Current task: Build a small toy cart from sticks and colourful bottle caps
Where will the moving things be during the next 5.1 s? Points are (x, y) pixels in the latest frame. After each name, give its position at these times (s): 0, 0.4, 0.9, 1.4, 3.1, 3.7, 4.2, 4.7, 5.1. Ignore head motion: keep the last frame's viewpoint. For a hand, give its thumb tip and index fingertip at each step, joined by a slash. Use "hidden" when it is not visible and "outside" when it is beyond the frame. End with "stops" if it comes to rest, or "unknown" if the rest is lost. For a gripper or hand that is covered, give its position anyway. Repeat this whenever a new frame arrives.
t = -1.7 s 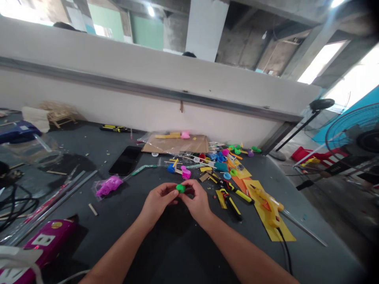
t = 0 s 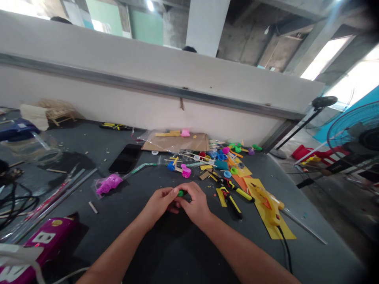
green clay lump: (181, 193) (181, 194) (178, 196) (161, 153) (166, 157) stops
bag of magenta clay: (109, 185) (109, 185) (109, 185) (109, 185) (130, 173) (154, 181) (153, 182) (157, 183) (153, 182)
left hand: (181, 190)/(182, 196) (183, 193)/(182, 196) (178, 189)/(177, 200) (177, 188)/(177, 201) (170, 196)/(173, 201) (151, 175)/(153, 170) (149, 173)/(151, 170) (156, 177)/(153, 174) (150, 174)/(148, 174)
right hand: (177, 196)/(175, 190) (178, 196)/(176, 191) (173, 202)/(173, 192) (166, 155)/(161, 154) (130, 176)/(132, 170) (154, 186)/(154, 175) (158, 180)/(160, 177) (159, 182)/(160, 180) (159, 180)/(160, 175)

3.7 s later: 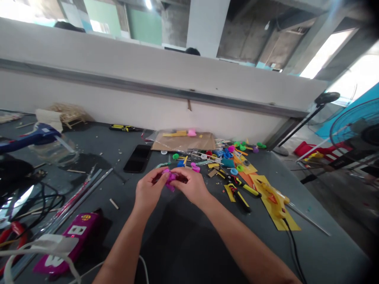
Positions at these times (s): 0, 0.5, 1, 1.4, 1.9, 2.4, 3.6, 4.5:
bag of magenta clay: (170, 178) (169, 179) (172, 180) (169, 179) (175, 179) (171, 180) (135, 181) (135, 181)
small magenta clay ball: hidden hidden hidden hidden hidden hidden (180, 175) (174, 180)
left hand: (169, 173)/(168, 168) (165, 171)/(166, 169) (172, 174)/(168, 172) (166, 172)/(164, 172) (178, 184)/(176, 169) (173, 181)/(177, 173) (177, 177)/(178, 171) (177, 178)/(176, 180)
right hand: (171, 182)/(170, 173) (175, 177)/(175, 175) (175, 179)/(175, 177) (176, 177)/(175, 173) (180, 178)/(178, 176) (176, 177)/(179, 176) (178, 178)/(178, 174) (177, 182)/(173, 180)

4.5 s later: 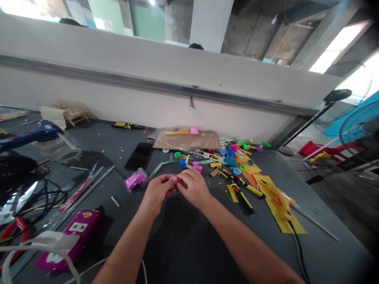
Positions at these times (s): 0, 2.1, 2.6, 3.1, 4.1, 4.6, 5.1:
bag of magenta clay: (136, 180) (148, 181) (149, 177) (151, 176) (154, 173) stops
small magenta clay ball: (175, 179) hidden hidden (148, 166) (175, 175) stops
left hand: (178, 177)/(178, 179) (146, 177)/(149, 184) unknown
right hand: (178, 181)/(174, 179) (150, 178)/(149, 180) (150, 187)/(150, 170) unknown

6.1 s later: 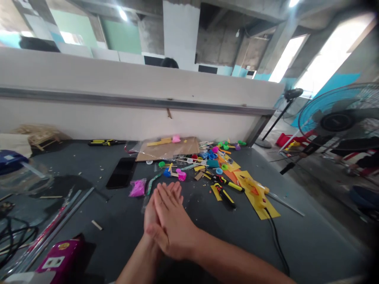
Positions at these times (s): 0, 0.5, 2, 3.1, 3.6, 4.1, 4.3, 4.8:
small magenta clay ball: hidden hidden (166, 204) (167, 205) (167, 204) (177, 187) (178, 189) (177, 195)
left hand: (163, 189)/(172, 178) (170, 199)/(183, 190) (171, 194)/(171, 187) (172, 196)/(172, 189) (170, 194)/(171, 188) (169, 182)/(176, 179) (177, 189)/(180, 192) (176, 195)/(180, 197)
right hand: (148, 227)/(156, 190) (160, 257)/(170, 200) (179, 175)/(181, 171) (181, 175)/(181, 170) (184, 174)/(185, 164) (176, 189)/(176, 186) (181, 190)/(176, 185) (179, 200)/(174, 189)

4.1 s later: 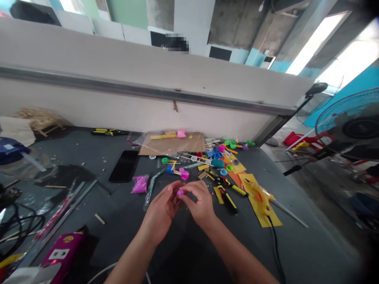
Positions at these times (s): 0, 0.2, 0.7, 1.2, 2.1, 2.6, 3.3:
small magenta clay ball: (180, 192) (181, 195) (180, 199) (182, 200) (184, 203) (181, 201) (186, 203)
left hand: (173, 187)/(180, 183) (180, 195)/(184, 197) (179, 200)/(183, 201) (181, 201)/(185, 200) (184, 201)/(187, 202) (181, 198)/(186, 202) (181, 198)/(189, 203)
right hand: (179, 195)/(179, 191) (185, 196)/(180, 191) (181, 205)/(177, 194) (183, 204)/(177, 192) (181, 206)/(178, 193) (181, 208)/(178, 192) (180, 205)/(180, 200)

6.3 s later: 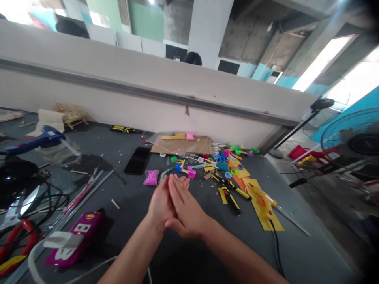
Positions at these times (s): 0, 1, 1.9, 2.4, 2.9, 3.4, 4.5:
small magenta clay ball: hidden (173, 191) (170, 194) (178, 200) (185, 204) (185, 187) (185, 196)
left hand: (165, 174)/(180, 171) (168, 174)/(183, 172) (167, 173)/(183, 170) (170, 179)/(178, 171) (167, 182)/(174, 174) (177, 182)/(182, 177) (178, 179)/(188, 174)
right hand: (160, 245)/(166, 192) (167, 248)/(170, 192) (177, 245)/(173, 196) (175, 188)/(169, 171) (186, 212)/(189, 198) (189, 189)/(187, 188) (167, 221)/(177, 179)

